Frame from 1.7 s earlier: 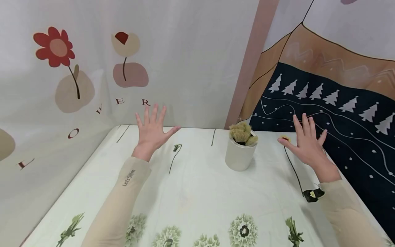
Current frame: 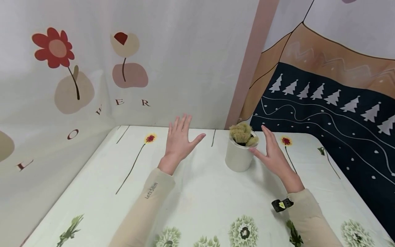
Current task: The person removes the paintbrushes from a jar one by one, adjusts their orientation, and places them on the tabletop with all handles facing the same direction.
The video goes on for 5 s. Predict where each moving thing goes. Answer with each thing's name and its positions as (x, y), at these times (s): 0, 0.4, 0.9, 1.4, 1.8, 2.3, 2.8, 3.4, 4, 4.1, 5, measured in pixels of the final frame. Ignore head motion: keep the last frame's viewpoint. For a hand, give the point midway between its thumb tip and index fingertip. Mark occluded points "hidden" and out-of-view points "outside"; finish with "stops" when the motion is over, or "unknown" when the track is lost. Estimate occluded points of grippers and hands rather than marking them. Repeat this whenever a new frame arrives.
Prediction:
wide paintbrush with orange handle: hidden hidden hidden hidden hidden hidden hidden hidden (240, 134) (240, 133) (233, 122)
left hand: (191, 125) (197, 126) (203, 127) (209, 129) (215, 130) (223, 133) (231, 136) (233, 137) (233, 133) (233, 131) (219, 104)

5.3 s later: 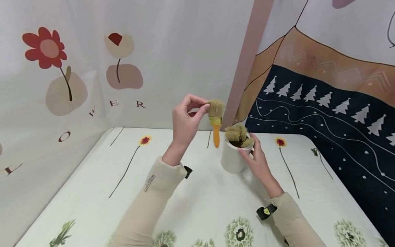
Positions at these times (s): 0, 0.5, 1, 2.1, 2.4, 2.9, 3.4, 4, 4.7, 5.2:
wide paintbrush with orange handle: hidden (202, 127) (199, 134) (203, 156) (203, 160) stops
wide paintbrush with orange handle: hidden hidden hidden hidden hidden hidden (237, 141) (238, 138) (221, 121) (194, 132)
left hand: (203, 104) (189, 110) (186, 117) (193, 138) (193, 143) (203, 132) (226, 137) (229, 136) (205, 99) (179, 106)

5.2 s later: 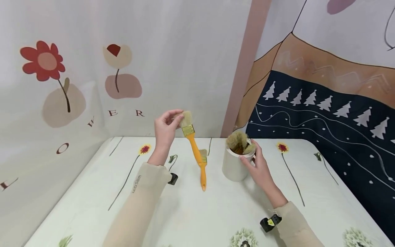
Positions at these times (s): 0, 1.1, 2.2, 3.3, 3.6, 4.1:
wide paintbrush with orange handle: (193, 139) (191, 171) stops
left hand: (178, 113) (185, 154) (185, 136) (237, 141) (243, 147) (243, 147)

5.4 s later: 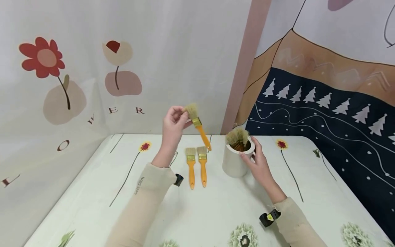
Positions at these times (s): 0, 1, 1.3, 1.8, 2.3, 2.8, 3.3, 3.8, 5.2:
narrow paintbrush with orange handle: (199, 127) (180, 159) (181, 166) (182, 168) (176, 167) stops
wide paintbrush with orange handle: (233, 139) (233, 139) (233, 139) (233, 139) (233, 139) (233, 139) (233, 140) (231, 139) (161, 156)
left hand: (182, 112) (167, 141) (170, 149) (171, 151) (177, 137) (211, 135) (223, 141) (217, 126) (147, 135)

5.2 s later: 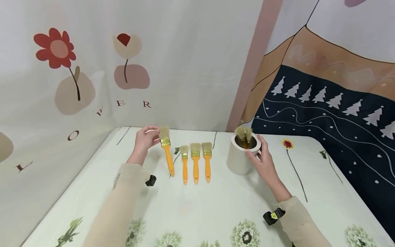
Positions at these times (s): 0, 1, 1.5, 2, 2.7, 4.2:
wide paintbrush with orange handle: (167, 151) (171, 165) (177, 166) stops
left hand: (153, 129) (164, 144) (167, 132) (184, 123) (211, 120) (232, 128)

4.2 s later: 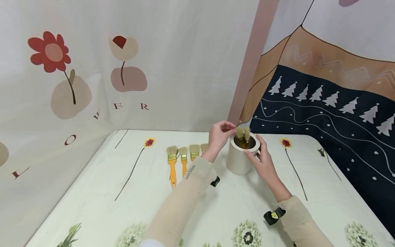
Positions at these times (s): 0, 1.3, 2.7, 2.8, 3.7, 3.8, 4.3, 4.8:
narrow paintbrush with orange handle: (241, 137) (214, 114) (159, 157) (158, 160) (160, 167) stops
left hand: (231, 128) (196, 93) (146, 135) (147, 139) (150, 142) (151, 138) (181, 124) (224, 127)

